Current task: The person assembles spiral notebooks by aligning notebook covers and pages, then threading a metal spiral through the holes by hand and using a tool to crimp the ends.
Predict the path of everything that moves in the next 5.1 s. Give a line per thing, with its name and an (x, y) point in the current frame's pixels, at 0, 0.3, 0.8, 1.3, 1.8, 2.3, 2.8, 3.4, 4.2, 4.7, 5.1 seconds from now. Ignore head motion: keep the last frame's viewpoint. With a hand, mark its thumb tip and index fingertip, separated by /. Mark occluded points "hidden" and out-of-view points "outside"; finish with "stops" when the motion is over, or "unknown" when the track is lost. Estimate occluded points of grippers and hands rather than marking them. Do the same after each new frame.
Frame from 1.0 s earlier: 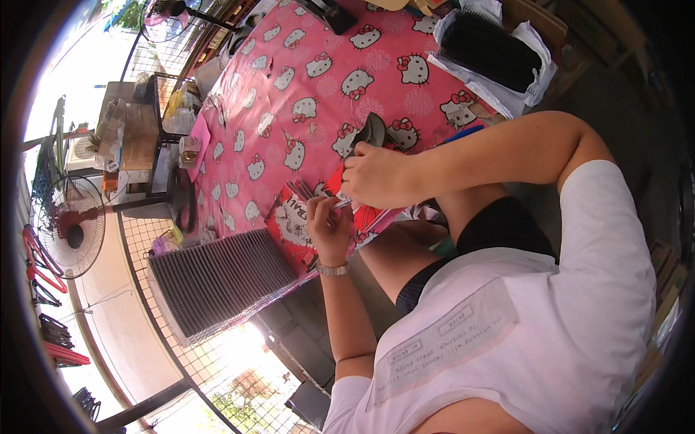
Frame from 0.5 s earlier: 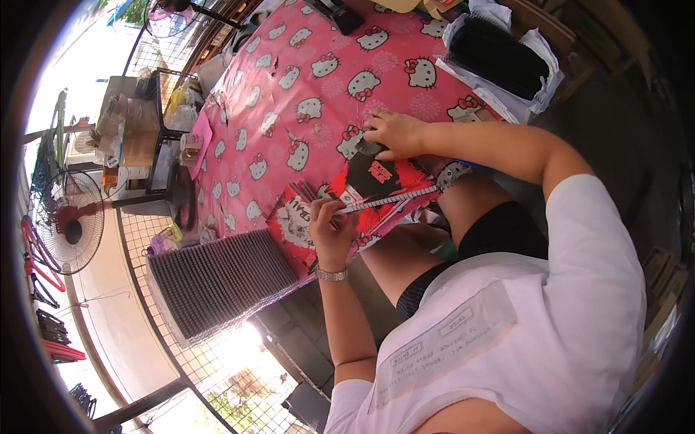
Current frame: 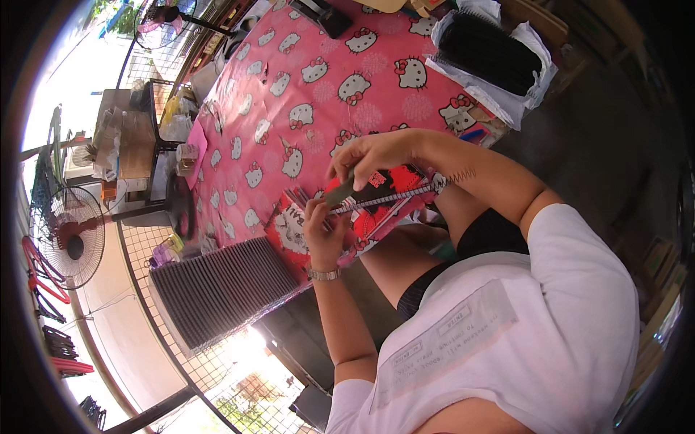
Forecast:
red baseball notebook: (380, 203) (385, 202) (374, 196) (340, 184) (353, 178) (350, 181) (294, 236) (302, 244) stops
red baseball notebook: (380, 181) (380, 181) (380, 181) (380, 181) (380, 181) (380, 181) (380, 181) (376, 196) (374, 187) (374, 192) (365, 197)
dark green rubber pad: (340, 194) (338, 201) (359, 136) (402, 104) stops
blue-handled pliers: (472, 135) (472, 135) (472, 135) (422, 180) (353, 240) (351, 243) (452, 155) (478, 132) stops
black spiral coil: (400, 194) (396, 195) (372, 185) (328, 160) (327, 160) (330, 162) (308, 205) (317, 220) hidden hidden hidden
black spiral coil: hidden hidden hidden hidden hidden hidden hidden hidden (415, 153) (402, 174) (413, 171)
left hand: (348, 214)/(334, 205) (346, 213)/(333, 199) (336, 208)/(323, 197) (316, 208)/(316, 204) (324, 210)/(325, 207) (326, 217)/(326, 208) (290, 269)/(285, 265) (396, 209)/(394, 191) (363, 178)/(349, 175) (368, 181)/(355, 176) (378, 174)/(372, 158)
right hand: (364, 195)/(352, 196) (359, 191)/(347, 193) (363, 155)/(356, 144) (456, 171)/(448, 134) (373, 224)/(347, 198) (354, 232)/(340, 210) (439, 147)/(437, 130) (474, 60)/(471, 52) (389, 159)/(377, 155) (398, 174)/(387, 170) (390, 168)/(382, 153)

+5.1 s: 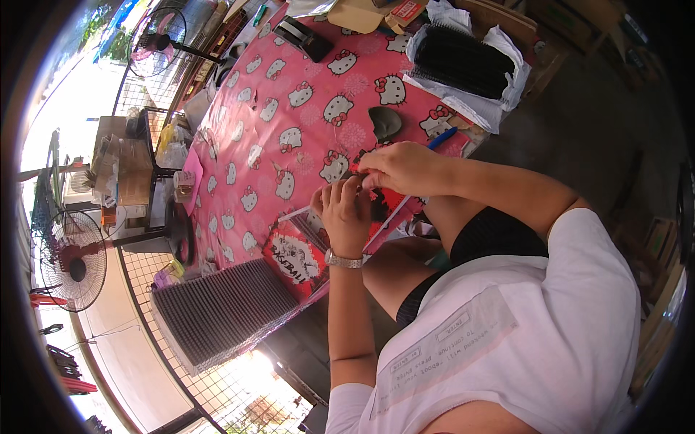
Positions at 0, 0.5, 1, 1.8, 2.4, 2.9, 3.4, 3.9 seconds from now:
red baseball notebook: (337, 204) (343, 196) (355, 200) (348, 209) stops
dark green rubber pad: (386, 122) (386, 122) (357, 188) (358, 199) (336, 202) (336, 197) (329, 184) (324, 203)
black spiral coil: (396, 183) (406, 183) (409, 194) (418, 196) (402, 190) (391, 194) (380, 191) (376, 194)
left hand: (364, 190)/(356, 175) (363, 195)/(355, 181) (360, 208)/(347, 200) (364, 210)/(345, 200) (341, 214)/(322, 207) (346, 213)/(325, 206) (331, 214)/(311, 208) (327, 218)/(316, 211)
right hand: (374, 183)/(365, 169) (363, 168)/(358, 160) (374, 187)/(357, 185) (374, 199)/(352, 199) (352, 199)/(333, 200) (349, 199)/(332, 200) (336, 181)/(320, 185) (338, 199)/(320, 200)

